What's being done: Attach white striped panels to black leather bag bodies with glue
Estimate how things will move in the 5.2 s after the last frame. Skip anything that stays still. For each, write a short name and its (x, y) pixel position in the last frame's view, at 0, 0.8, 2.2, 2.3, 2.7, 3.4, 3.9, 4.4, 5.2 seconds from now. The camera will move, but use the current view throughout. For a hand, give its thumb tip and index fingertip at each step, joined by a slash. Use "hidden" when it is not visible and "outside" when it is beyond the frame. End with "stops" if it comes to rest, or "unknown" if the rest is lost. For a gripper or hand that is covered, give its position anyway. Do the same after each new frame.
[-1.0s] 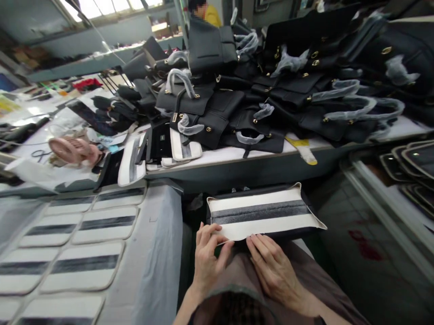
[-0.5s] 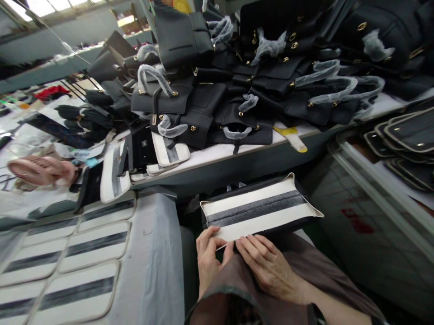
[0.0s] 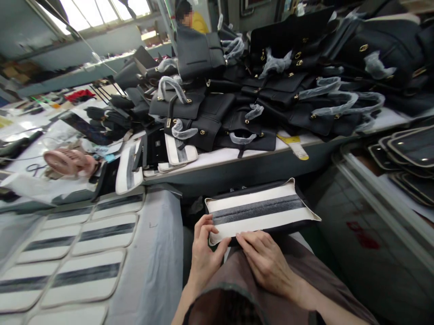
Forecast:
left hand: (224, 237)/(217, 235) (242, 244)/(235, 233) (229, 238)/(233, 241) (228, 238)/(233, 241) (233, 237)/(232, 242) (235, 233)/(234, 240) (236, 228)/(231, 234) (233, 228)/(227, 208) (231, 235)/(227, 215)
right hand: (251, 253)/(238, 236) (265, 228)/(257, 219) (251, 243)/(241, 247) (252, 243)/(241, 248) (254, 241)/(243, 238) (250, 229)/(249, 237) (247, 228)/(249, 232) (250, 221)/(249, 224) (256, 251)/(239, 237)

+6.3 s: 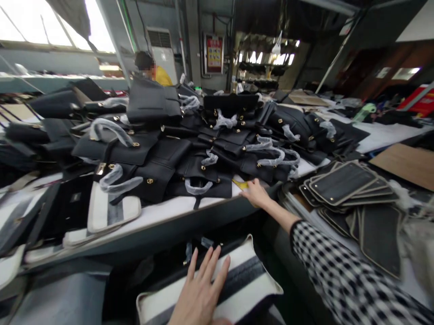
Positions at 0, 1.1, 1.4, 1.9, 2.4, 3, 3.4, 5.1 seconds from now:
black bag body with white striped panel: (214, 291) (223, 298) (222, 296) (223, 295) (224, 293) (229, 289) (228, 289) (210, 297)
yellow scraper with white handle: (243, 186) hidden hidden hidden (302, 284) (305, 324) outside (256, 320)
left hand: (222, 306)/(232, 262) (264, 319)/(298, 285) (263, 318)/(295, 283) (269, 315)/(288, 285) (268, 290)/(285, 285) (270, 287)/(274, 291) (271, 286)/(282, 278) (262, 237)/(263, 230)
right hand: (243, 193)/(247, 188) (258, 321)/(265, 272) unknown

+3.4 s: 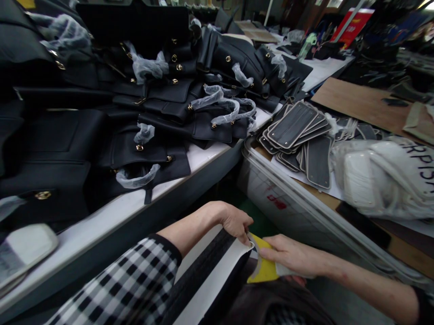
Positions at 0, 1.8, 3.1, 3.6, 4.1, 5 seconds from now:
black bag body with white striped panel: (205, 269) (184, 292) (203, 264) (202, 267) (198, 274) (200, 270)
yellow scraper with white handle: (271, 265) (236, 281) hidden hidden hidden (228, 202)
left hand: (244, 248)/(254, 231) (228, 208)/(229, 197) (208, 213)/(211, 230) (215, 217)/(217, 204) (217, 221)/(219, 206) (221, 220)/(215, 199)
right hand: (261, 253)/(264, 263) (236, 259)/(238, 314) unknown

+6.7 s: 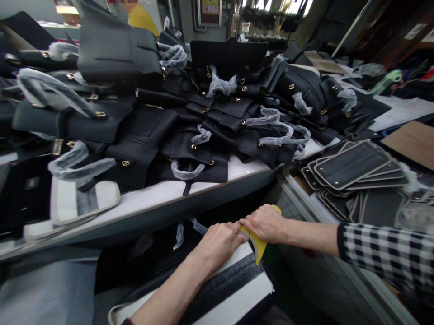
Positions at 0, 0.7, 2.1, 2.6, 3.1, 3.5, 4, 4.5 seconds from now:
black bag body with white striped panel: (214, 291) (205, 286) hidden (185, 293) (173, 305) (162, 317) (169, 313) (173, 310)
yellow scraper with white handle: (260, 237) (265, 230) (152, 269) (129, 274) (121, 284) (123, 282) (125, 280) (141, 284)
right hand: (241, 222)/(252, 228) (256, 214)/(260, 238) (121, 276)/(148, 266) (88, 297)/(125, 275) (79, 321)/(117, 285) (78, 321)/(116, 287) (83, 324)/(119, 288) (99, 320)/(133, 291)

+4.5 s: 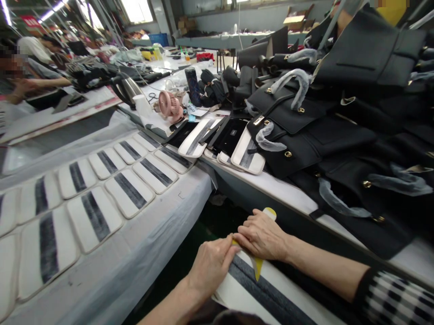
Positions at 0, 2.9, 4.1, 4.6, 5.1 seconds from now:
black bag body with white striped panel: (266, 291) outside outside outside outside
yellow scraper with white handle: (259, 246) (209, 310) (221, 313) (229, 306) (230, 311)
right hand: (235, 236)/(248, 241) (202, 289)/(192, 288) (212, 289)/(196, 298) (215, 287)/(200, 303) (218, 291)/(203, 318)

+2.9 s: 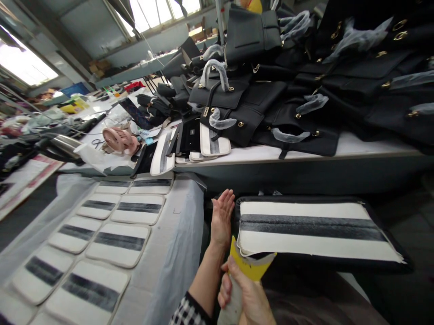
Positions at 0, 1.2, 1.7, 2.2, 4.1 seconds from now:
black bag body with white striped panel: (312, 230) (316, 228) (319, 227) (322, 229) (311, 230)
yellow scraper with white handle: (245, 273) (256, 266) (259, 259) (262, 261) (347, 152)
right hand: (230, 260)/(224, 270) (238, 253)/(231, 273) (240, 252)/(237, 275) (245, 253)/(244, 283) (345, 146)/(351, 151)

